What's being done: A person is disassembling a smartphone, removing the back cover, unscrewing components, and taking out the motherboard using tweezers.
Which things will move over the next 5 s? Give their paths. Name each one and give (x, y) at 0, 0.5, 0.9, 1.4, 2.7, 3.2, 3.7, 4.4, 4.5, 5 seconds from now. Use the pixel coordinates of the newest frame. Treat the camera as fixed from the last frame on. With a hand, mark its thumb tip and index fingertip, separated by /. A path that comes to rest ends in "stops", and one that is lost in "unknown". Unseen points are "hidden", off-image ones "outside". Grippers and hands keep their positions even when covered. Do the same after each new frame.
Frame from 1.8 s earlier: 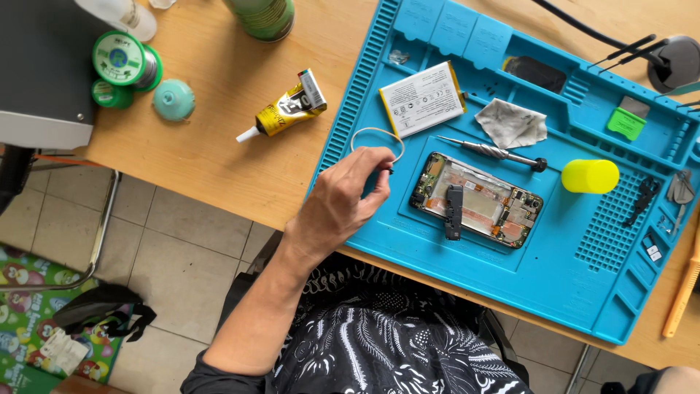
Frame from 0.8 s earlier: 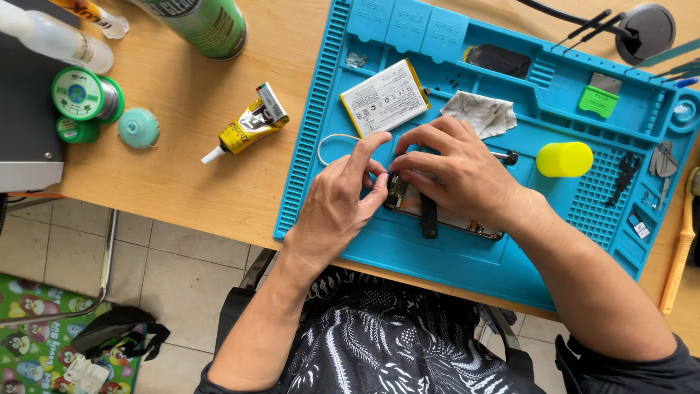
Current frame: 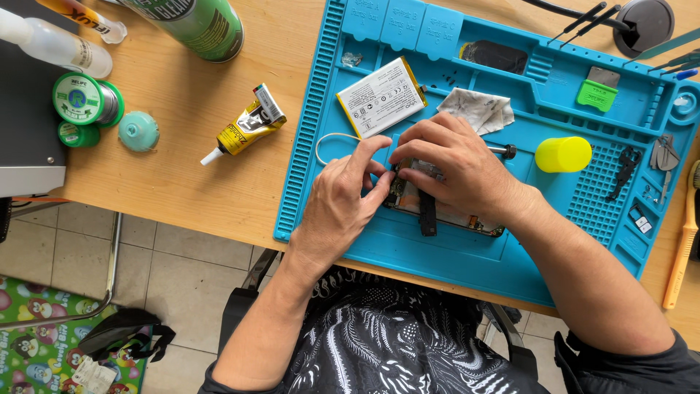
left hand: (389, 182)/(393, 148) (385, 195)/(387, 157) (391, 202)/(387, 158) (389, 199)/(392, 156) (388, 212)/(412, 184) (399, 182)/(422, 141) (387, 192)/(383, 140) (385, 179)/(377, 133) (381, 178)/(371, 128) (381, 181)/(369, 126)
right hand: (399, 175)/(398, 169) (401, 174)/(395, 163) (399, 172)/(393, 161) (418, 166)/(406, 156) (460, 203)/(444, 190) (459, 202)/(440, 187) (466, 203)/(425, 182) (458, 198)/(403, 176) stops

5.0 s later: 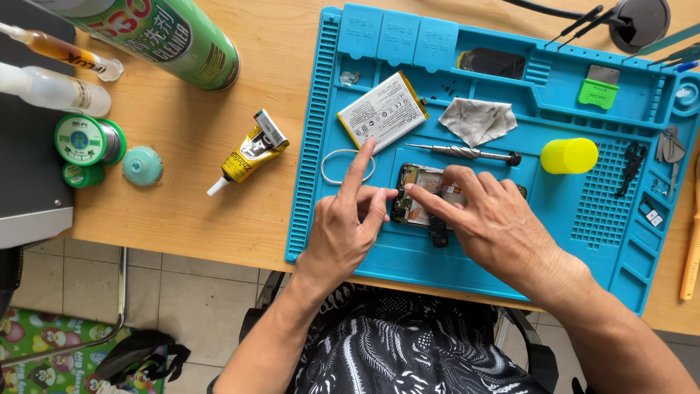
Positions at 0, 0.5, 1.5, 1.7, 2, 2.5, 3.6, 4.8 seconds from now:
opened smartphone: (457, 200) (457, 200) (457, 211) (469, 222) (500, 244) (521, 253) (510, 212) (510, 198)
left hand: (387, 200)/(370, 147) (388, 218)/(385, 172) (419, 224)/(400, 169) (454, 247)/(422, 186) (521, 266)/(534, 224) (546, 287)/(567, 291) (497, 243)/(511, 235) (533, 251)/(589, 245)
right hand: (463, 214)/(409, 193) (451, 216)/(420, 187) (475, 229)/(472, 203) (489, 243)/(491, 222) (533, 273)/(540, 238) (549, 273)/(558, 256) (518, 224)/(545, 231) (540, 208)/(552, 218)

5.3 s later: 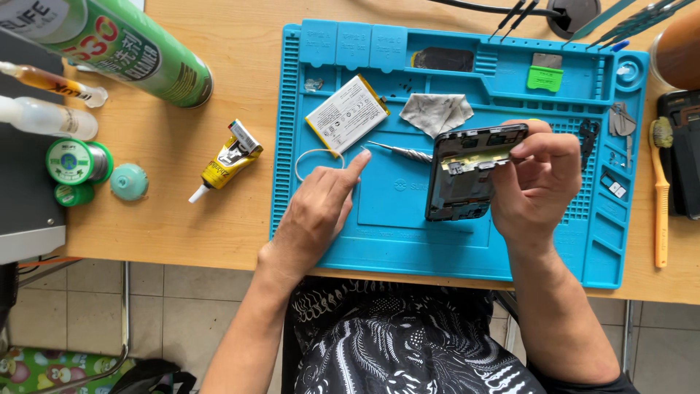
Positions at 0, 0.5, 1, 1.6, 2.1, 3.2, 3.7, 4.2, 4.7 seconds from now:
opened smartphone: (470, 173) (476, 170) (478, 181) (472, 177) (470, 189) (426, 204) (425, 199) (430, 196) (430, 196)
left hand: (351, 192)/(364, 159) (394, 312)/(419, 311) (382, 312)/(418, 304) (459, 206)/(484, 194) (454, 177)/(472, 153) (394, 230)/(389, 159) (396, 230)/(384, 164) (383, 218)/(393, 176) (381, 245)/(395, 216)
right hand: (496, 159)/(525, 159) (508, 158)/(536, 170) (509, 171)/(538, 178) (487, 178)/(519, 175) (489, 180)/(499, 150) (374, 189)/(364, 168) (402, 190)/(398, 165) (473, 231)/(461, 222) (468, 237)/(463, 219)

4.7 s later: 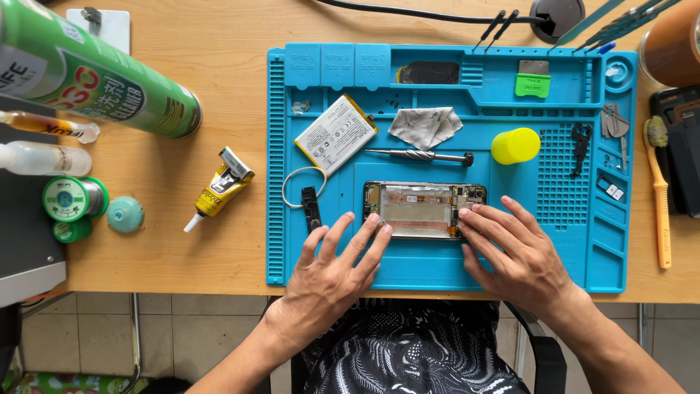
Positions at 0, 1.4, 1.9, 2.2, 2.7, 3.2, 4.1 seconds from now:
black loudspeaker module: (311, 209) (311, 209) (311, 209) (311, 209) (311, 209) (319, 240) (370, 212)
left hand: (378, 263)/(390, 233) (319, 259)/(316, 267) (247, 285)/(244, 274) (214, 315)/(210, 309) (320, 256)/(303, 204) (317, 237)/(329, 230) (384, 239)/(381, 205)
right hand: (465, 249)/(459, 231) outside unknown

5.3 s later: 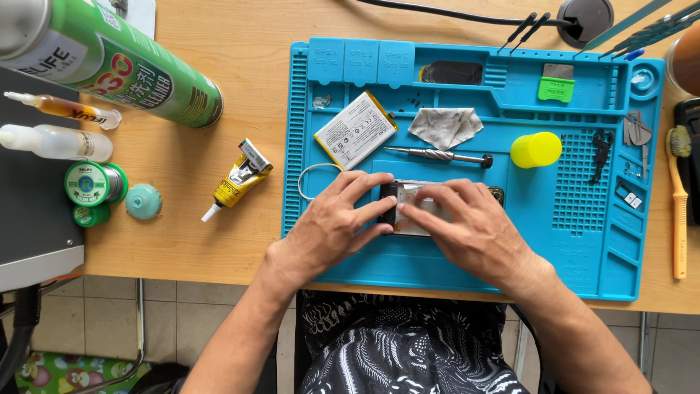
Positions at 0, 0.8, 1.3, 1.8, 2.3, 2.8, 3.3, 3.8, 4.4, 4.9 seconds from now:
silver precision screwdriver: (441, 155) (441, 155) (441, 155) (437, 157) (500, 152) (518, 212) (473, 249) (460, 247) (394, 210) (379, 193)
left hand: (389, 232)/(399, 205) (352, 230)/(388, 216) (372, 232)/(387, 220) (382, 228)/(388, 219) (300, 202)/(306, 188) (352, 193)/(354, 204) (404, 258)/(402, 252) (390, 259)/(389, 258) (390, 241)/(380, 217) (385, 231)/(378, 219)
right hand: (428, 222)/(406, 215) (437, 238)/(391, 229) (432, 242)/(395, 227) (454, 174)/(448, 160) (519, 167)/(519, 155) (544, 229)/(548, 222) (506, 263)/(499, 253) (491, 257)/(482, 251) (409, 213)/(421, 220) (379, 228)/(402, 231)

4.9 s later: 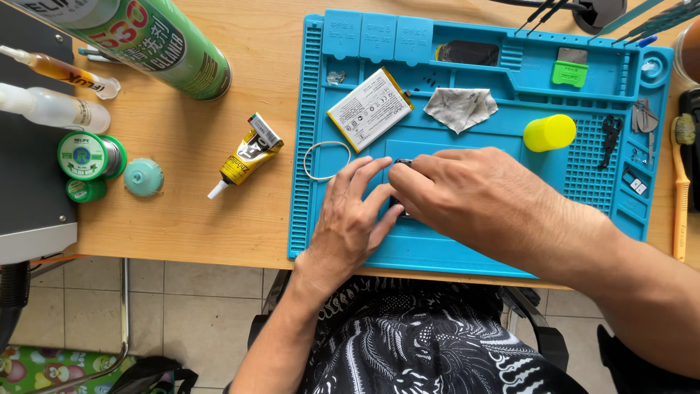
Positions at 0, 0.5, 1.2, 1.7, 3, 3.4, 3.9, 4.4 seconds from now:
silver precision screwdriver: (402, 167) (401, 168) hidden hidden (572, 201) stops
left hand: (401, 211)/(394, 198) (401, 211)/(400, 183) (407, 210)/(400, 186) (404, 213)/(394, 187) (450, 239)/(460, 206) (471, 234)/(472, 199) (484, 216)/(501, 194) (464, 202)/(491, 173)
right hand: (402, 203)/(427, 206) (418, 191)/(428, 196) (416, 188)/(444, 193) (412, 197)/(424, 194) (519, 232)/(497, 216) (528, 229)/(503, 218) (521, 233)/(503, 217) (516, 239)/(501, 215)

